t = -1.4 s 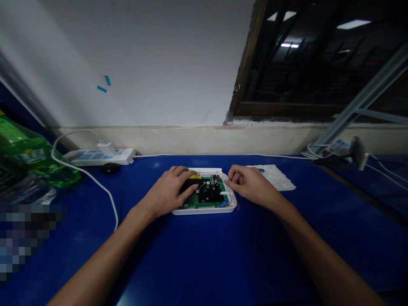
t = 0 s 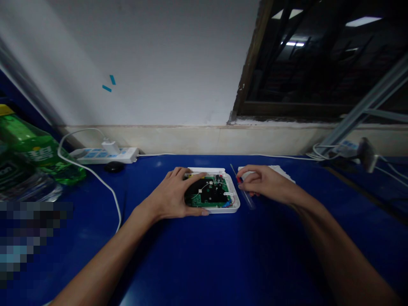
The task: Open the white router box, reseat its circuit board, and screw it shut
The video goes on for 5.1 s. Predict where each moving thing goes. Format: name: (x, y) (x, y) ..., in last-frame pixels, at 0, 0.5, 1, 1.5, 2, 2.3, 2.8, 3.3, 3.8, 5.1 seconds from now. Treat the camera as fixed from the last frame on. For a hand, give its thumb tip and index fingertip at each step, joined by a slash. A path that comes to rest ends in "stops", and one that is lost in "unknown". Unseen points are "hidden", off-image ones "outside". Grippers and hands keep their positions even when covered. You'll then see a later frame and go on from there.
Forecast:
clear-handled screwdriver with red collar: (242, 186) (246, 180) (242, 198) (249, 205) (251, 206) (277, 209) (241, 194) hidden hidden (236, 186)
left hand: (206, 217)/(207, 175) (205, 216)/(206, 169) (203, 210)/(207, 165) (205, 210)/(204, 173) (201, 205)/(202, 171) (198, 202)/(201, 170) (192, 190)/(197, 172) (189, 181)/(196, 175) (192, 180)/(199, 173) (190, 183)/(196, 175)
right hand: (238, 189)/(236, 180) (246, 181)/(243, 184) (241, 193)/(245, 200) (244, 195)/(247, 211) (247, 198)/(251, 212) (258, 195)/(266, 209) (234, 183)/(242, 192) (216, 180)/(216, 180) (218, 178)/(217, 182) (231, 182)/(231, 180)

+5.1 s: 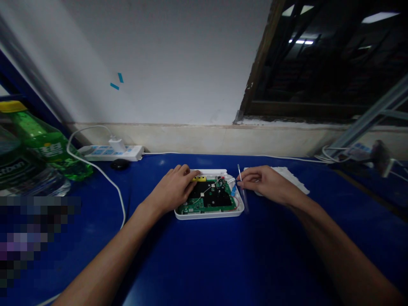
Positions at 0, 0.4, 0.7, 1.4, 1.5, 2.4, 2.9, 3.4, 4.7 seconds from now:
clear-handled screwdriver with red collar: (242, 187) (242, 177) (246, 186) (229, 177) (230, 176) (242, 167) (254, 203) (253, 205) hidden
left hand: (196, 182)/(201, 174) (197, 182)/(202, 175) (196, 182)/(201, 175) (196, 184)/(202, 175) (196, 184)/(201, 175) (196, 184)/(202, 175) (195, 184)/(201, 175) (200, 184)/(203, 176) (205, 209)/(204, 179)
right hand: (238, 183)/(237, 181) (237, 176)/(239, 175) (235, 183)/(239, 181) (227, 172)/(236, 171) (227, 174)/(236, 172) (237, 166)/(229, 165) (257, 202)/(269, 214) (245, 202)/(251, 212) (222, 181)/(222, 181)

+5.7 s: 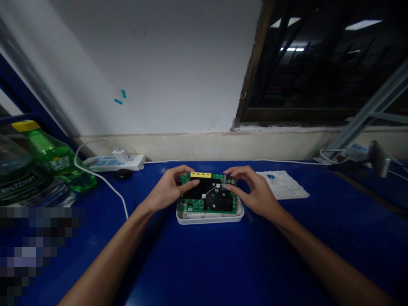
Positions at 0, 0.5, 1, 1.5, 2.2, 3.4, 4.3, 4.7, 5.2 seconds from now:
green circuit board: (208, 193) (206, 184) (213, 187) (210, 201) (209, 212) (208, 189) (207, 196) stops
left hand: (200, 181)/(197, 178) (197, 175)/(194, 168) (201, 187)/(198, 161) (201, 186)/(198, 170) (198, 181)/(198, 173) (191, 174)/(200, 178) (200, 179)/(200, 176) (202, 179)/(201, 179) (201, 181)/(202, 181)
right hand: (227, 186)/(230, 178) (232, 180)/(227, 177) (226, 197)/(222, 194) (231, 197)/(216, 186) (233, 198)/(217, 189) (221, 195)/(230, 202) (229, 184)/(231, 182) (225, 190)/(222, 183) (225, 188)/(224, 188)

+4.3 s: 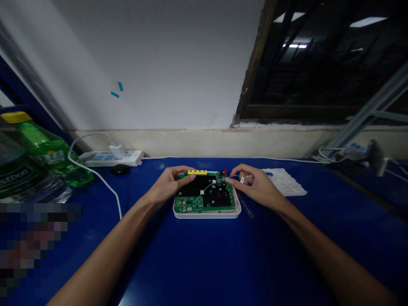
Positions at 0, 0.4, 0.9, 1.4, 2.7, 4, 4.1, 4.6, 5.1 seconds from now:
green circuit board: (205, 192) (204, 193) (205, 195) (207, 197) (207, 204) stops
left hand: (199, 176)/(199, 173) (200, 175)/(200, 175) (199, 178)/(200, 177) (197, 180)/(198, 178) (187, 179)/(188, 181) (187, 180)/(187, 181) (188, 180)/(187, 181) (186, 225)/(197, 185) (185, 218)/(192, 183)
right hand: (228, 180)/(230, 179) (223, 186)/(220, 179) (224, 185)/(222, 184) (225, 185)/(224, 186) (225, 190)/(224, 193) (224, 188)/(222, 190) (224, 188)/(222, 190) (224, 189)/(222, 191) (221, 190)/(220, 191)

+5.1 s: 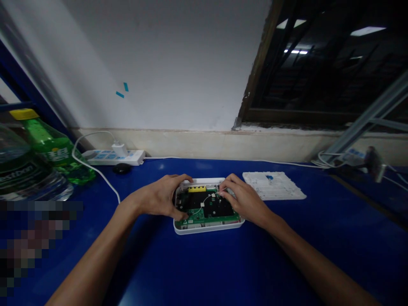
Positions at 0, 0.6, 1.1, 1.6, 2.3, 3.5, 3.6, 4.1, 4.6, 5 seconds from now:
white router case base: (208, 207) (208, 206) (208, 206) (212, 207) (211, 208) (210, 205) (208, 201) (208, 198) stops
green circuit board: (207, 205) (207, 204) (206, 205) (209, 205) (209, 207) (208, 205) (206, 202) (207, 199) stops
left hand: (186, 218)/(193, 183) (186, 217)/(192, 185) (186, 217)/(193, 185) (191, 220)/(197, 188) (193, 230)/(202, 188) (194, 227)/(203, 184) (194, 224)/(203, 181) (190, 220)/(204, 178) (192, 216)/(207, 172) (197, 220)/(208, 170)
right hand: (222, 192)/(221, 192) (222, 192)/(221, 191) (223, 191)/(220, 192) (223, 193)/(225, 192) (225, 193)/(223, 195) (222, 193)/(223, 178) (222, 191)/(222, 174) (224, 189)/(224, 172) (224, 195)/(226, 167) (226, 198)/(225, 166)

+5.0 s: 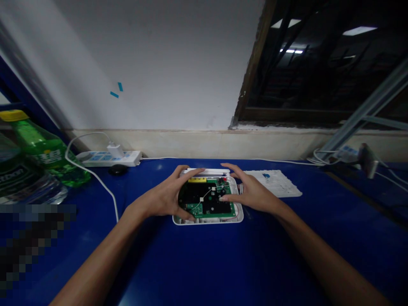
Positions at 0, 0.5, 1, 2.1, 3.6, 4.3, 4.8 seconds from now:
left hand: (194, 220)/(205, 170) (194, 222)/(202, 169) (194, 223)/(202, 170) (193, 219)/(204, 174) (188, 200)/(195, 163) (186, 204)/(198, 171) (185, 204)/(196, 174)
right hand: (223, 197)/(222, 165) (222, 189)/(221, 184) (220, 188)/(218, 186) (221, 186)/(219, 178) (226, 185)/(222, 166) stops

